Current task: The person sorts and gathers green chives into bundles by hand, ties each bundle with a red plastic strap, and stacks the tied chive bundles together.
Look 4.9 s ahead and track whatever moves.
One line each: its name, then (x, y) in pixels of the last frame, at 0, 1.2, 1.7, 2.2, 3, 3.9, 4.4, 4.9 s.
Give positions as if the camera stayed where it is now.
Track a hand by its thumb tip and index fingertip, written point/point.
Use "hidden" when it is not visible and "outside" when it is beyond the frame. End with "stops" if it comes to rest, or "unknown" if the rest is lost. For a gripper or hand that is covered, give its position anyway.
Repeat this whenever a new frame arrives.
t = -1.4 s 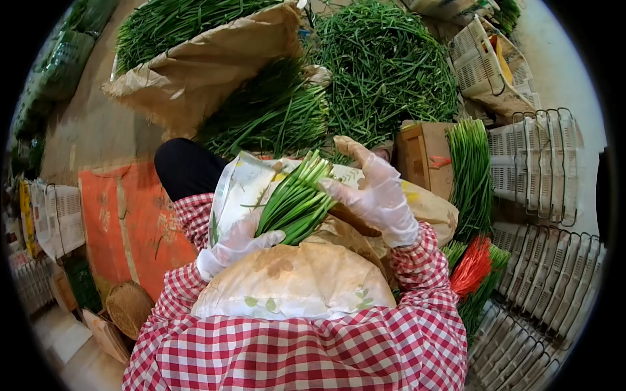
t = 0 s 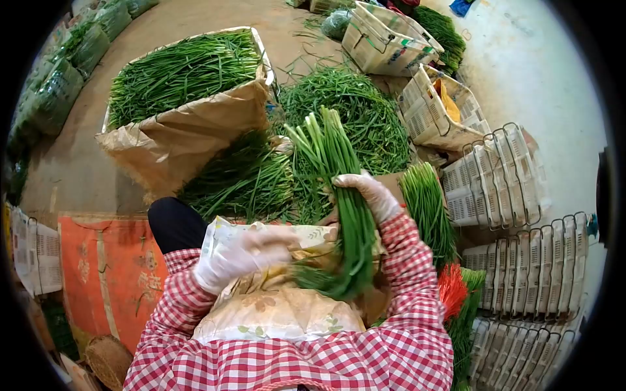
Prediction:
handful of green chives: (347, 200) (337, 234) (313, 222) (302, 242) (215, 202) (225, 243) (218, 222) (244, 210)
left hand: (286, 253)/(296, 235) (222, 165)/(229, 147) (277, 167)/(306, 162) (304, 199)/(315, 167) (118, 143)/(122, 151) (201, 183)/(213, 171) (110, 179)/(115, 185) (124, 158)/(129, 162)
right hand: (340, 179)/(330, 179) (351, 236)/(322, 232) (315, 223)/(311, 211) (343, 144)/(349, 105) (370, 221)/(369, 217) (379, 143)/(377, 136) (370, 70)/(373, 65) (294, 194)/(289, 166)

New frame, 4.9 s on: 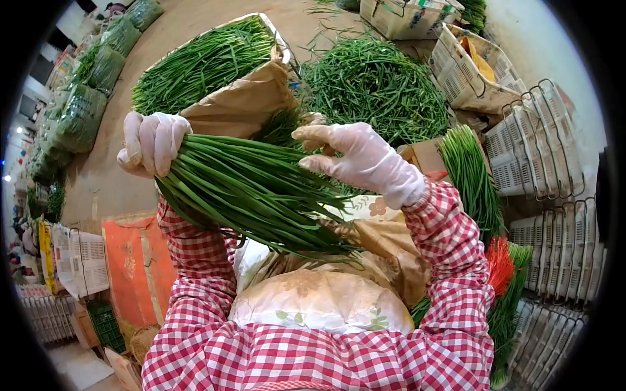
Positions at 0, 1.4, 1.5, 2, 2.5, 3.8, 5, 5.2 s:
handful of green chives: (249, 186) (272, 119) (303, 118) (349, 85) (292, 132) (324, 128) (470, 163) hidden
left hand: (126, 154)/(131, 157) (381, 154)/(382, 153) (403, 174)/(400, 170) (435, 147)/(431, 140) (354, 223)/(354, 222) (317, 81)/(318, 65) (450, 95)/(452, 95) (486, 144)/(494, 142)
right hand: (307, 165)/(299, 135) (357, 190)/(368, 146) (340, 204)/(347, 168) (349, 182)/(352, 174) (381, 145)/(377, 139) (290, 183)/(310, 74) (458, 168)/(479, 161) (458, 169)/(478, 161)

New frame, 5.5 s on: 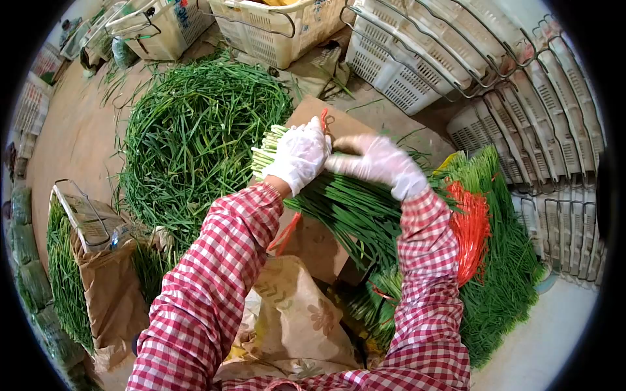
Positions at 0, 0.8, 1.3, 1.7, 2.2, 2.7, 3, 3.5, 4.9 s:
large bundle of green chives: (352, 191) (339, 187) stops
red plastic strap: (291, 227) (294, 236) (296, 233) (297, 248) (296, 235) (298, 232) (298, 235) stops
left hand: (325, 137)/(316, 121) (321, 151)/(313, 155) (280, 237)/(312, 231) (290, 239)/(312, 233) (286, 251)/(308, 237) (290, 227)/(295, 219) (296, 231)/(303, 226) (274, 134)/(277, 126) (301, 123)/(301, 125)
right hand: (330, 165)/(341, 144) (304, 119)/(306, 121) (302, 120)/(305, 123) (301, 119)/(304, 124) (305, 120)/(307, 127) (304, 129)/(304, 128) (308, 128)/(305, 129) (308, 132)/(307, 132) (309, 138)/(308, 138)

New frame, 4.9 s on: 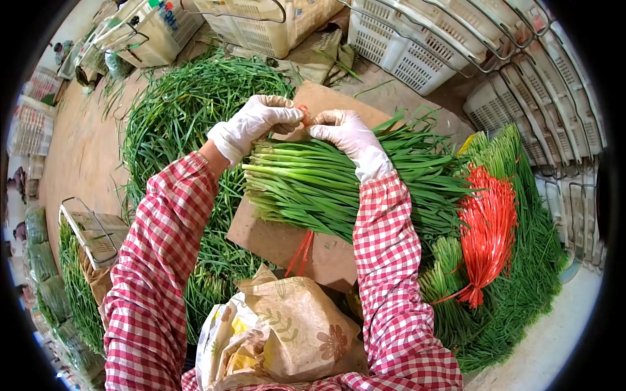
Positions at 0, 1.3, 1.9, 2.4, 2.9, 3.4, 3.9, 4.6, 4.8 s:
red plastic strap: (307, 242) (308, 242) (310, 242) (308, 239) (310, 241) (316, 243) (334, 224) (326, 222) (327, 231)
left hand: (297, 114)/(298, 116) (307, 130)/(313, 132) (265, 99)/(277, 101) (216, 256)/(219, 246) (289, 248)/(326, 246) (317, 261)/(326, 249) (323, 230)/(336, 222) (323, 232)/(327, 225) (326, 234)/(333, 223)
right hand: (308, 130)/(308, 130) (334, 114)/(324, 111) (310, 125)/(321, 128) (321, 117)/(323, 119) (323, 115)/(322, 122) (321, 110)/(314, 116) (315, 115)/(311, 121) stops

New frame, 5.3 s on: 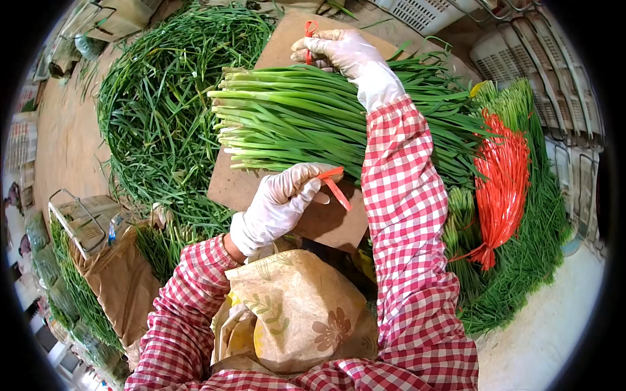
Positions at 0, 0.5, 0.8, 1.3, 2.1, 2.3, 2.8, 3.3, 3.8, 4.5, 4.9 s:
large bundle of green chives: (340, 119) (340, 119) (340, 119) (353, 141) (362, 139) (357, 139) (356, 145) (356, 143) (342, 139) (339, 142) (356, 150)
red plastic strap: (331, 178) (325, 191) (304, 187) (281, 104) (277, 93) (279, 96) (286, 121) (288, 101) (295, 113) (298, 117) (285, 117)
left hand: (319, 183)/(334, 172) (325, 189)/(332, 179) (305, 205)/(314, 208) (281, 122)/(299, 129) (280, 121)/(295, 123) (274, 120)/(293, 120) (272, 129)/(297, 138) (286, 135)/(303, 146) (286, 135)/(304, 144) (288, 141)/(305, 150) (277, 136)/(295, 140)
right hand: (302, 40)/(296, 49) (301, 41)/(296, 48) (301, 43)/(295, 54) (273, 90)/(287, 95) (261, 97)/(288, 102) (254, 127)/(291, 100) (276, 113)/(276, 115) (273, 116)/(275, 117) (278, 81)/(303, 76) (274, 89)/(279, 86) (276, 112)/(274, 103)

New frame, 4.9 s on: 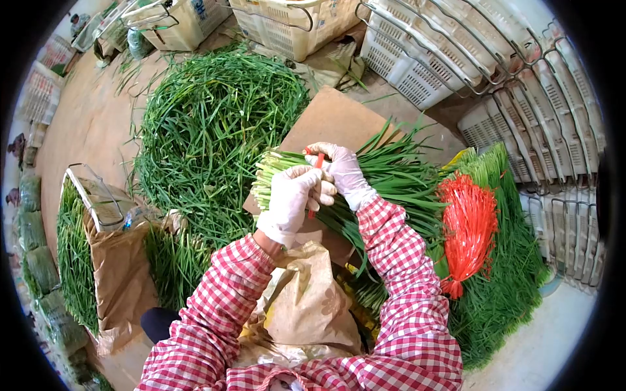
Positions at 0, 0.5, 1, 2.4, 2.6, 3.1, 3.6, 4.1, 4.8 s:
large bundle of green chives: (360, 191) (352, 195) (352, 197) (353, 194) (352, 194) (354, 195) (364, 189) (343, 190) (337, 200)
red plastic strap: (319, 162) (311, 175) (311, 179) (311, 176) (310, 191) (317, 173) (333, 187) (305, 202) hidden
left hand: (317, 171)/(327, 176) (310, 154)/(318, 160) (311, 154)/(320, 161) (313, 156)/(320, 160) (314, 157)/(320, 160) (331, 195)/(306, 112) (298, 212)/(309, 147) (295, 232)/(274, 170) (314, 219)/(316, 189)
right hand: (310, 158)/(309, 152) (316, 154)/(312, 151) (318, 157)/(313, 154) (323, 157)/(314, 156) (317, 156)/(312, 156) (319, 156)/(317, 157) (335, 208)/(337, 204) (315, 216)/(319, 212) (304, 219)/(307, 216)

